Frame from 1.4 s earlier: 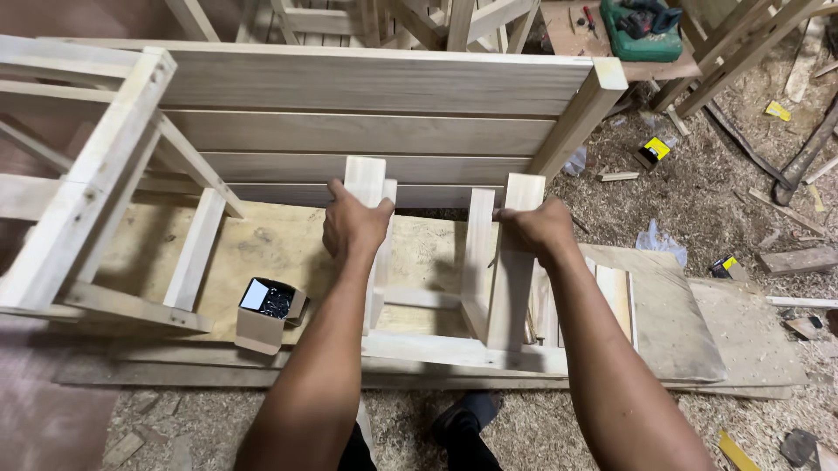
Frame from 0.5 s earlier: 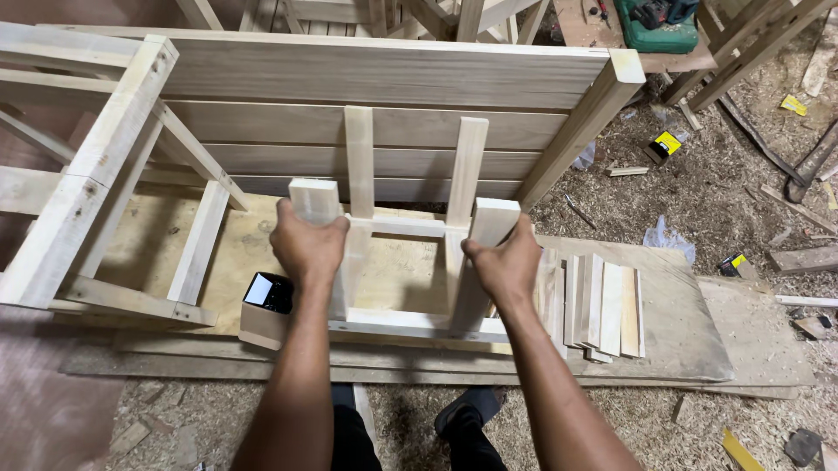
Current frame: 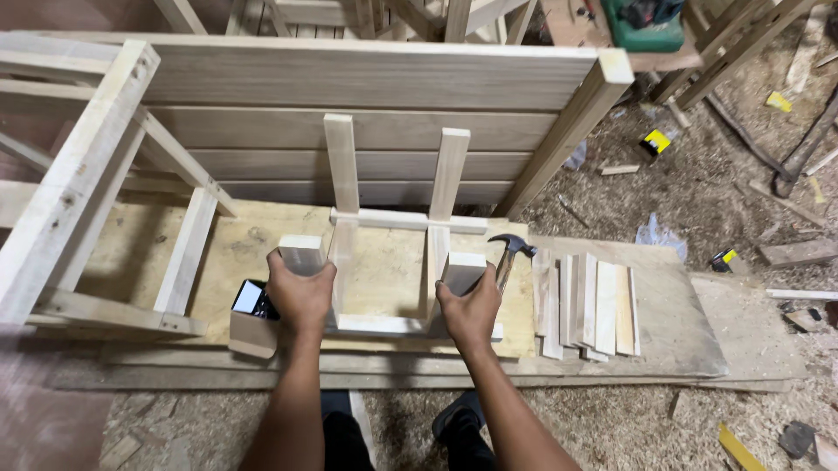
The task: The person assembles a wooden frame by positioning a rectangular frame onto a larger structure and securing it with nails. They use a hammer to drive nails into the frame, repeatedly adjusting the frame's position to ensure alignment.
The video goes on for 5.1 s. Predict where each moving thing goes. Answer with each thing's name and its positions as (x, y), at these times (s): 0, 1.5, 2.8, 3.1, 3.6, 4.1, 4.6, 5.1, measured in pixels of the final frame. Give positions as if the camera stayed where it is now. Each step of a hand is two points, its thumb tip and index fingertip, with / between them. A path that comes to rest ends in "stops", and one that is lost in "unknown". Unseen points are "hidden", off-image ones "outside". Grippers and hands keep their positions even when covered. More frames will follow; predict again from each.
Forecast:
flat rectangular wooden side frame: (33, 150) (33, 150) (33, 150) (33, 150) (45, 196) (42, 192) (28, 188) (115, 140)
left hand: (331, 260)/(290, 248) (359, 307)/(328, 294) (43, 157)/(32, 127) (3, 150)/outside (96, 119)/(100, 86) (134, 112)/(151, 67) (135, 110)/(146, 62) (106, 33)/outside
right hand: (439, 285)/(465, 268) (454, 326)/(477, 313) (130, 183)/(155, 157) (137, 173)/(171, 155) (72, 209)/(77, 170) (68, 258)/(49, 268) (81, 235)/(57, 243) (247, 195)/(247, 199)

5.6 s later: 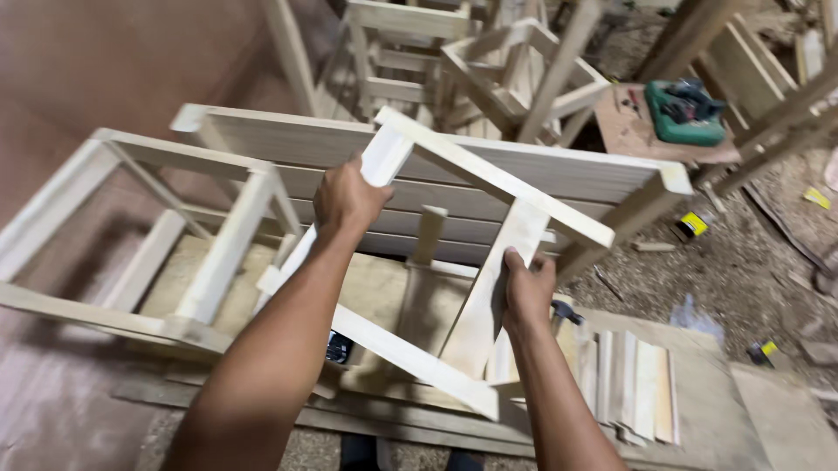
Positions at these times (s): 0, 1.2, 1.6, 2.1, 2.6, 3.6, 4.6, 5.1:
flat rectangular wooden side frame: (432, 262) (475, 294) (475, 293) (472, 292) (479, 291) (480, 292) (489, 291) (492, 295)
left hand: (391, 191)/(365, 163) (430, 262)/(395, 233) (431, 263)/(393, 234) (430, 272)/(393, 231) (435, 274)/(396, 236) (437, 276)/(398, 236) (578, 311)/(577, 279) (591, 331)/(590, 317)
right hand: (510, 249)/(526, 251) (516, 280)/(553, 256) (518, 279)/(554, 255) (508, 294)/(555, 266) (518, 293)/(561, 266) (519, 295)/(563, 269) (604, 330)/(612, 329) (538, 335)/(551, 328)

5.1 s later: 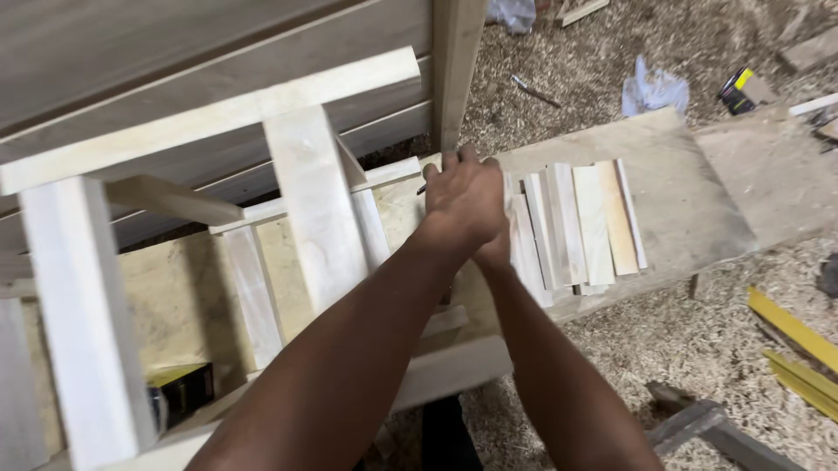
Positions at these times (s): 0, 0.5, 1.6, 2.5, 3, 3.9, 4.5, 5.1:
claw hammer with wooden handle: hidden hidden outside (210, 425) (221, 429) outside outside (441, 396)
dark steel nail: hidden hidden hidden hidden hidden (103, 425) (251, 353) (396, 365)
small bunch of spare nails: hidden hidden hidden hidden hidden (92, 437) (243, 359) (304, 330)
left hand: (488, 202)/(484, 178) (483, 218)/(480, 196) outside (224, 362)/(233, 358) (235, 357)/(237, 352) (84, 433)/(86, 415) (230, 342)/(233, 312) (382, 368)/(389, 358)
right hand: (443, 222)/(457, 204) (436, 221)/(446, 203) (53, 382)/(62, 362) (206, 414)/(231, 379) (214, 422)/(240, 385) outside/(98, 449) (246, 379)/(259, 370) (414, 315)/(428, 303)

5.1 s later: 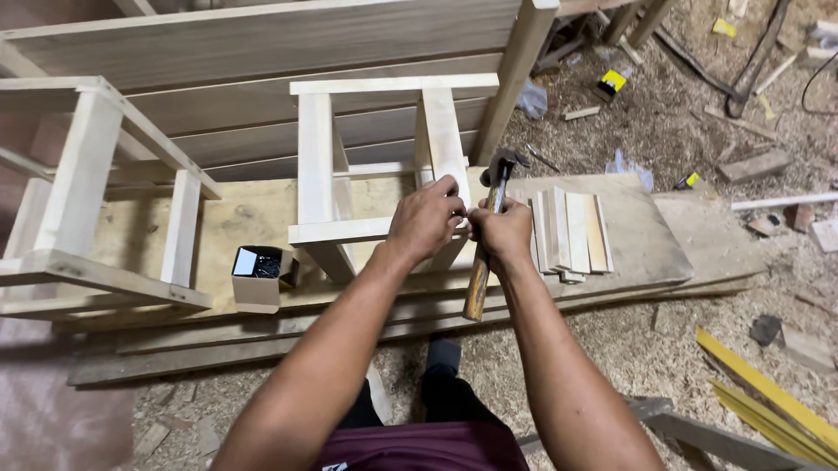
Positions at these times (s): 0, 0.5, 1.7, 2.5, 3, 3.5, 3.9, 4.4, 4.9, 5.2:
claw hammer with wooden handle: (488, 229) (504, 255) (496, 260) (502, 242) (531, 213) (526, 220) (510, 262) (505, 261) stops
dark steel nail: (465, 216) (446, 209) (447, 219) stops
small bunch of spare nails: (405, 209) (426, 211) (431, 219) (433, 220) (432, 213) (434, 209) (437, 212) hidden hidden hidden
left hand: (455, 221)/(461, 214) (444, 214)/(447, 211) (438, 222)/(453, 217) (446, 224)/(453, 221) (430, 218)/(446, 199) (430, 214)/(445, 195) (441, 216)/(451, 199) (446, 241)/(431, 199) (439, 248)/(427, 216) (430, 245)/(425, 219)
right hand: (470, 209)/(479, 205) (484, 234)/(490, 237) (473, 245)/(487, 215) (480, 229)/(482, 202) (512, 218)/(515, 192) (507, 230)/(517, 201) (493, 242)/(504, 223) (485, 243)/(502, 217) (484, 244)/(499, 217) (479, 247)/(494, 220)

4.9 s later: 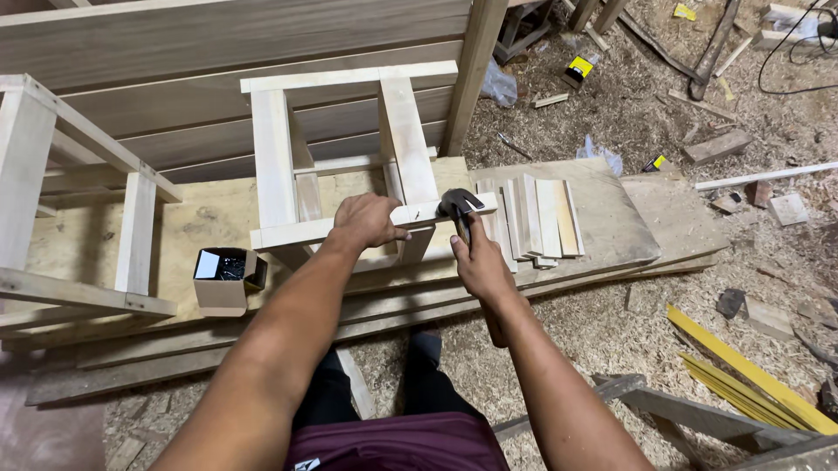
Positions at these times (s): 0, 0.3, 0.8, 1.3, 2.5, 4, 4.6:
claw hammer with wooden handle: (475, 253) (471, 255) (472, 255) (474, 256) (472, 255) (481, 285) (468, 277)
right hand: (455, 237)/(469, 209) (450, 240)/(465, 212) (452, 240)/(465, 215) (454, 239)/(466, 219) (451, 248)/(458, 245) (482, 260)/(474, 258) (465, 248)/(459, 248)

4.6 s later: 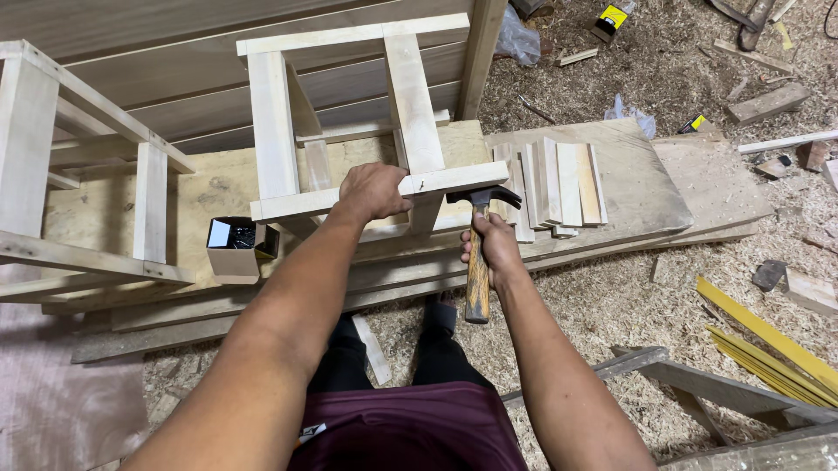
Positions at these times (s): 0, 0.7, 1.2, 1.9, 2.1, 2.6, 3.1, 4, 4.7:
claw hammer with wooden handle: (479, 246) (480, 251) (472, 222) (581, 115) (473, 216) (500, 195) (525, 183) (503, 222) (497, 222)
small bunch of spare nails: hidden hidden hidden hidden hidden hidden hidden (422, 148) (436, 172)
left hand: (411, 207)/(406, 187) (420, 208)/(404, 187) (423, 209)/(406, 190) (431, 208)/(410, 194) (434, 207)/(419, 191) (430, 208)/(410, 191) (423, 211)/(409, 180) (435, 146)/(433, 145) (443, 175)/(447, 170)
right hand: (476, 216)/(470, 216) (473, 224)/(472, 219) (449, 213)/(460, 179) (536, 196)/(574, 151) (461, 210)/(474, 181) (480, 198)/(490, 161) (497, 201)/(518, 162) (485, 215)/(499, 195) (479, 213)/(494, 189)

